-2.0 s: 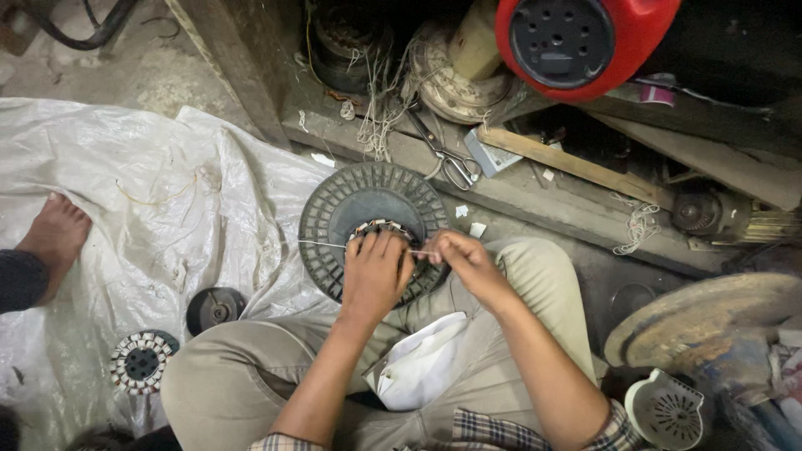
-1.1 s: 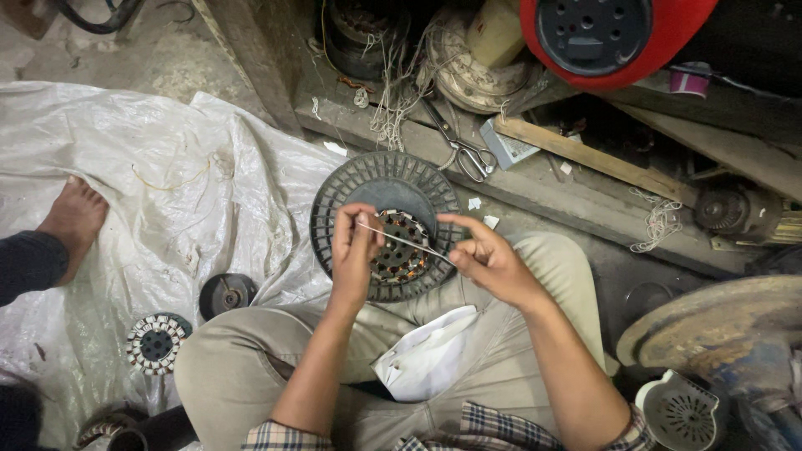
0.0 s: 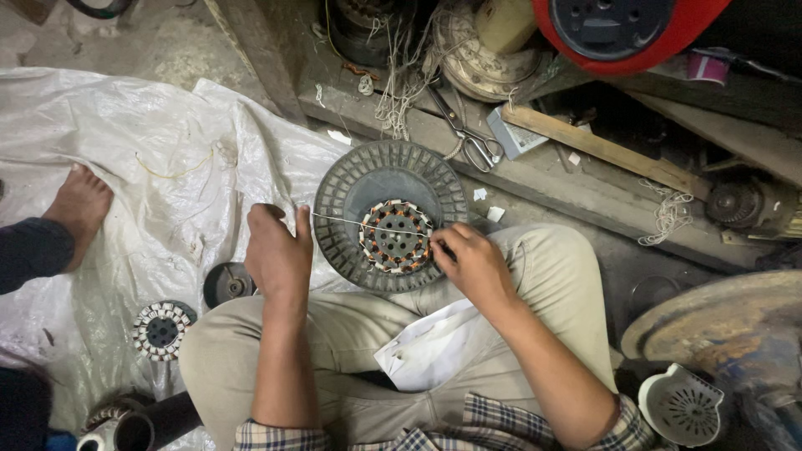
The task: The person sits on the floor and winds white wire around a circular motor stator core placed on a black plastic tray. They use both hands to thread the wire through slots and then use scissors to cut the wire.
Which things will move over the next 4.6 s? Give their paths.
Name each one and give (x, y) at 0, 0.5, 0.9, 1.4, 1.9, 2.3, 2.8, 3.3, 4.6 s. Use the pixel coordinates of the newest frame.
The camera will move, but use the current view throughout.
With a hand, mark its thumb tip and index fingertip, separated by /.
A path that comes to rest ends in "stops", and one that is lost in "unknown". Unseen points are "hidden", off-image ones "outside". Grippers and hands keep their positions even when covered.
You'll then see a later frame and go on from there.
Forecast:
white wire: (373, 227) (411, 233) (342, 220) stops
left hand: (305, 207)/(274, 214) (409, 244)/(402, 229) (427, 259)/(419, 229) (418, 252)/(421, 231) (419, 248)/(419, 234) (419, 248)/(420, 235) (419, 247)/(418, 235) (418, 246)/(420, 234) (427, 247)/(428, 237)
right hand: (435, 247)/(436, 238) (434, 245)/(436, 238) (433, 245)/(437, 239) (438, 249)/(440, 238) (436, 247)/(435, 238) (436, 247)/(437, 237) (436, 246)/(435, 236) (439, 244)/(440, 236) (451, 220)/(454, 218)

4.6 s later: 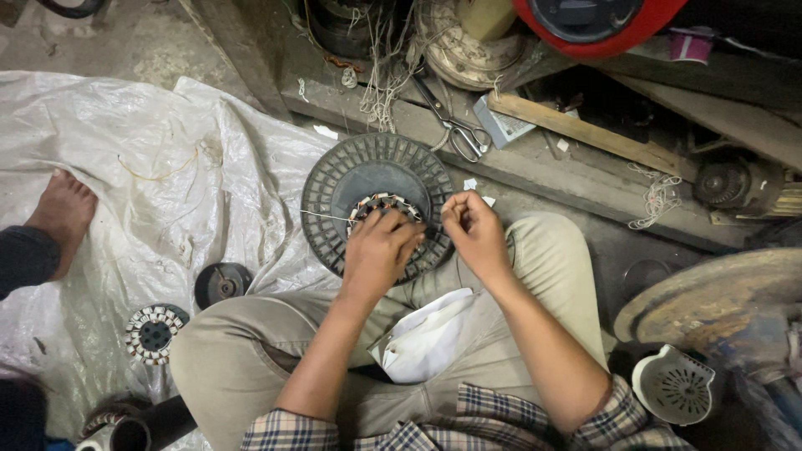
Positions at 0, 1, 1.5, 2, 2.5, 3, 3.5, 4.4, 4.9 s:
white wire: (333, 218) (333, 218) (434, 245) (419, 229) (367, 228) (380, 229) (384, 223) (382, 218) (334, 210)
left hand: (419, 241)/(420, 231) (417, 239)/(415, 227) (402, 233)/(407, 230) (373, 221)/(360, 233) (269, 189)/(247, 167) (366, 228)/(334, 214) (364, 231)/(332, 215) (351, 222)/(334, 205) (424, 231)/(421, 214)
right hand: (443, 213)/(445, 211) (434, 228)/(452, 246) (472, 249)/(475, 267) (496, 247)/(504, 264) (438, 237)/(435, 220) (423, 247)/(424, 236) (428, 223)/(427, 215) (428, 222)/(429, 214) (440, 205)/(442, 201)

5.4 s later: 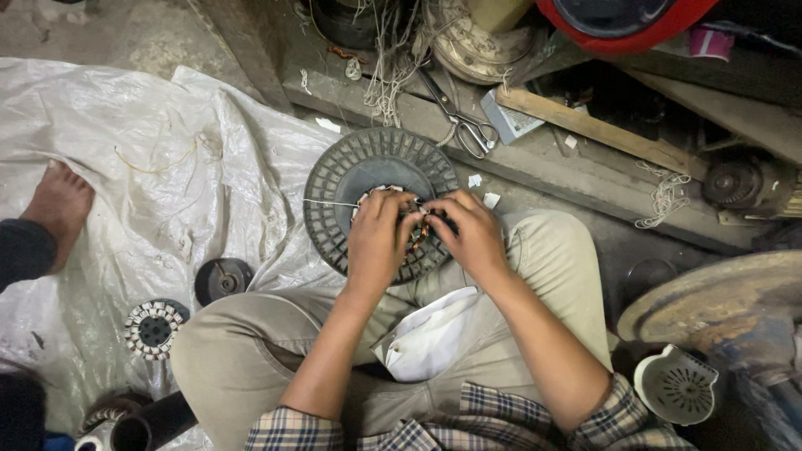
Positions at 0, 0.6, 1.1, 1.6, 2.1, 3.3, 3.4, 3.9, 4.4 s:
white wire: (336, 203) (341, 206) (402, 209) (418, 208) (405, 216) (372, 217) (371, 215) (405, 216) (336, 219)
left hand: (417, 218)/(409, 199) (415, 218)/(415, 220) (372, 204)/(384, 214) (357, 203)/(362, 218) (339, 187)/(348, 210) (257, 205)/(220, 203) (258, 196)/(218, 193) (389, 214)/(385, 207) (418, 219)/(418, 215)
right hand: (430, 220)/(431, 207) (434, 220)/(435, 204) (427, 237)/(430, 231) (492, 214)/(488, 197) (476, 206)/(480, 195) (431, 224)/(433, 219) (431, 226)/(434, 219) (428, 218)/(430, 211) (445, 203)/(444, 198)

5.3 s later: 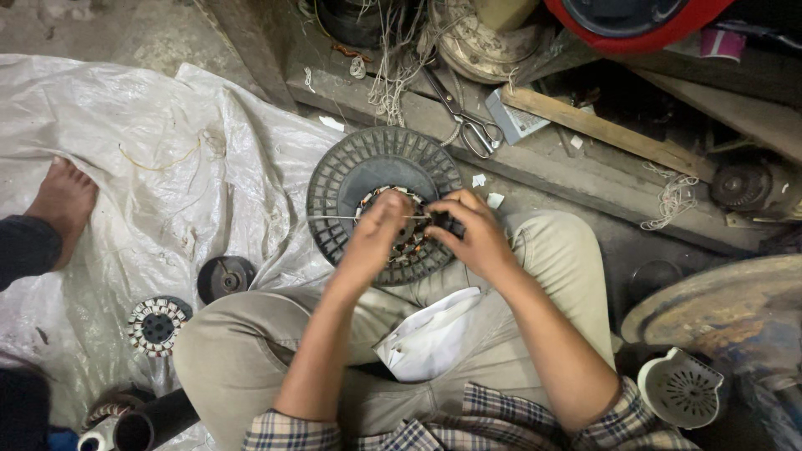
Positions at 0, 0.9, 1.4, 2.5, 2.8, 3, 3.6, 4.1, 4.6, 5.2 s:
white wire: (341, 218) (370, 216) (392, 217) (337, 224) (338, 225) (409, 217) (335, 227) (387, 210) (420, 191) (374, 213)
left hand: (398, 198)/(407, 216) (252, 221)/(226, 222) (371, 205)/(361, 198) (425, 230)/(416, 202) (415, 208)/(405, 202) (395, 195)/(388, 190) (410, 215)/(412, 221) (245, 179)/(267, 186) (377, 219)/(388, 218) (272, 198)/(250, 203)
right hand: (429, 230)/(432, 209) (432, 222)/(434, 217) (432, 222)/(434, 217) (434, 215)/(437, 205) (439, 213)/(442, 199) (428, 220)/(430, 206) (446, 212)/(451, 185) (432, 216)/(434, 210) (449, 213)/(458, 194) (431, 222)/(435, 218)

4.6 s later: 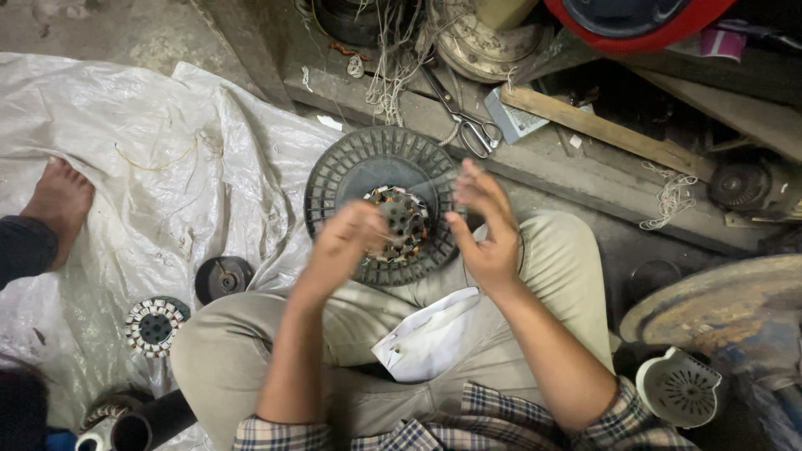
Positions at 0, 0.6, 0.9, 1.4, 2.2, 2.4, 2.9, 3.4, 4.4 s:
white wire: (420, 190) (373, 212) (398, 213) (337, 204) (340, 203) (343, 205) (436, 232) (418, 219) (372, 217)
left hand: (375, 219)/(387, 217) (270, 197)/(248, 201) (383, 210)/(373, 206) (413, 225)/(417, 215) (428, 222)/(424, 210) (425, 222)/(422, 201) (416, 248)/(415, 237) (348, 217)/(367, 243) (224, 177)/(206, 161)
right hand: (448, 213)/(458, 194) (430, 222)/(435, 218) (431, 224)/(432, 217) (435, 211)/(438, 204) (442, 208)/(441, 200) (434, 223)/(435, 204) (464, 225)/(476, 224) (468, 210)/(475, 204) (439, 220)/(440, 210)

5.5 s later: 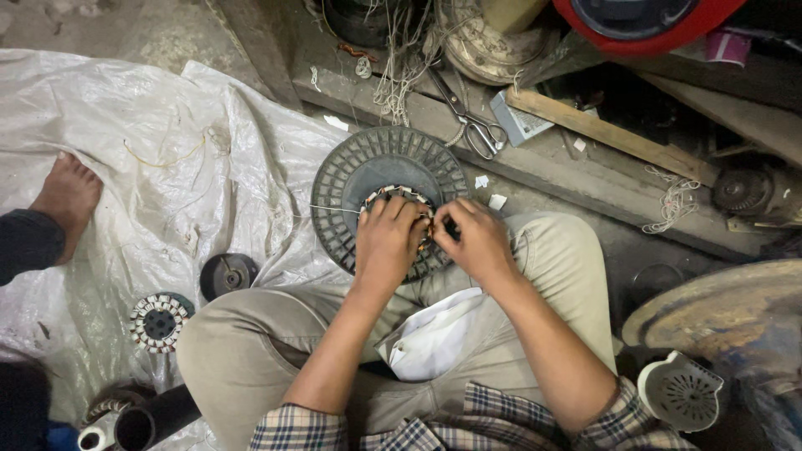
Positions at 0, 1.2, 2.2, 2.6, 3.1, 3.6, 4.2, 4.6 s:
white wire: (338, 209) (339, 207) (343, 206) (342, 205) (344, 206) (392, 205) (367, 198) (375, 208)
left hand: (425, 223)/(423, 211) (428, 222)/(424, 210) (424, 210)/(417, 202) (420, 209)/(418, 198) (436, 230)/(429, 222) (312, 185)/(333, 198) (233, 179)/(201, 159) (275, 202)/(241, 189)
right hand: (437, 224)/(439, 216) (442, 210)/(445, 204) (440, 218)/(445, 201) (449, 210)/(453, 198) (449, 219)/(450, 212) (459, 213)/(458, 210) (463, 210)/(468, 198) (437, 221)/(440, 216)

